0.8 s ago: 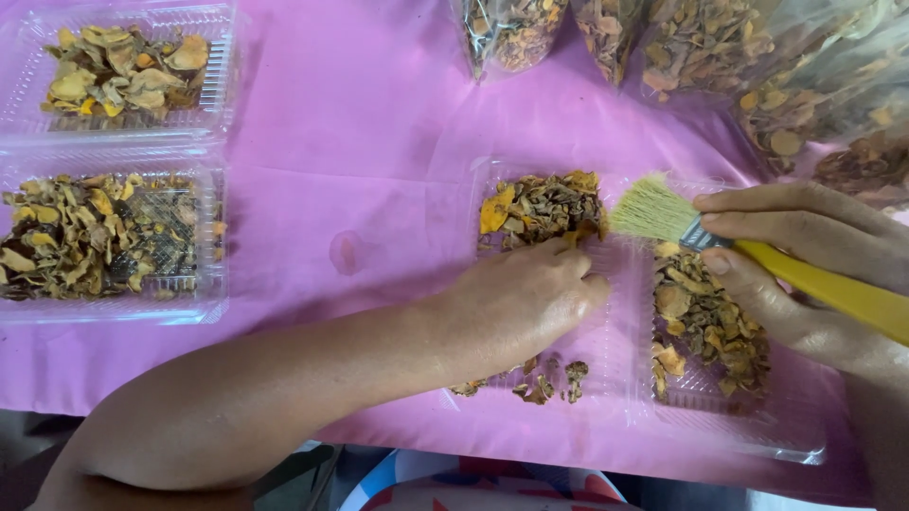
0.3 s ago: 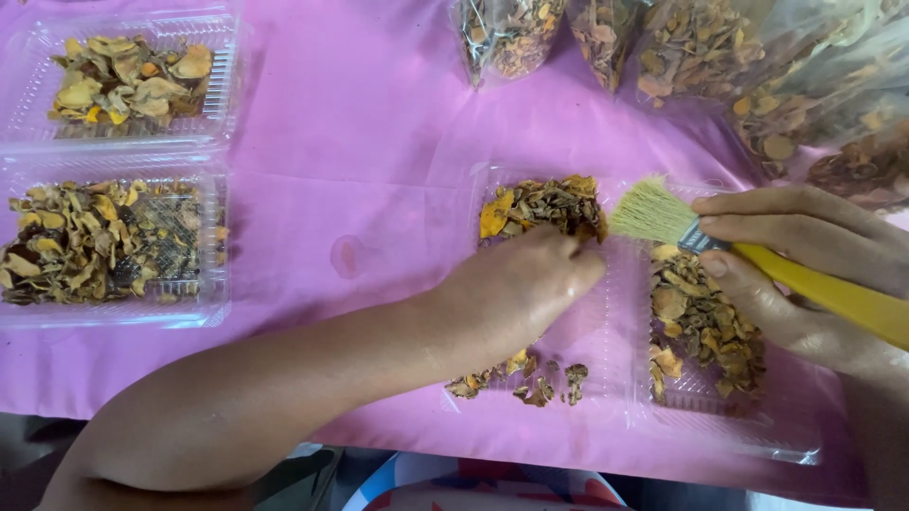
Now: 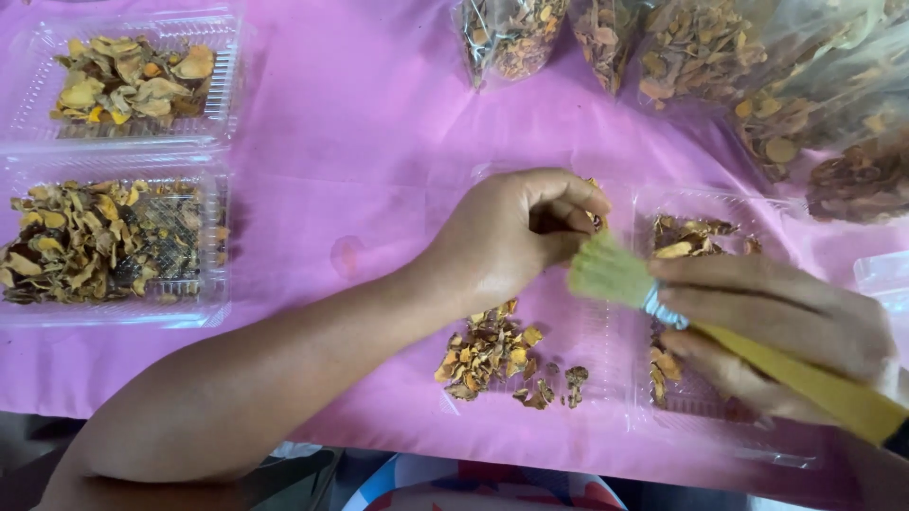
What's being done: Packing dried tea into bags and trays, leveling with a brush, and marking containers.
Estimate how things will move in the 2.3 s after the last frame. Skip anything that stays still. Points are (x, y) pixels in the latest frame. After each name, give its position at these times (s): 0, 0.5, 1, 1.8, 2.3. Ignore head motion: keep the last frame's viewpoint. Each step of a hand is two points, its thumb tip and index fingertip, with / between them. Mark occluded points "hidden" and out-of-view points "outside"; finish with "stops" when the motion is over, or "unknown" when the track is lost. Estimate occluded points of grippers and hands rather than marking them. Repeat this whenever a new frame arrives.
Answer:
yellow-handled brush: (724, 336) (745, 261) (736, 263) stops
left hand: (591, 246)/(605, 212) (517, 246)/(573, 233) (454, 391)/(496, 377) (463, 384)/(490, 394) (485, 359)/(516, 371)
right hand: (664, 324)/(673, 286) (699, 258)/(697, 234) (692, 264)/(689, 236) stops

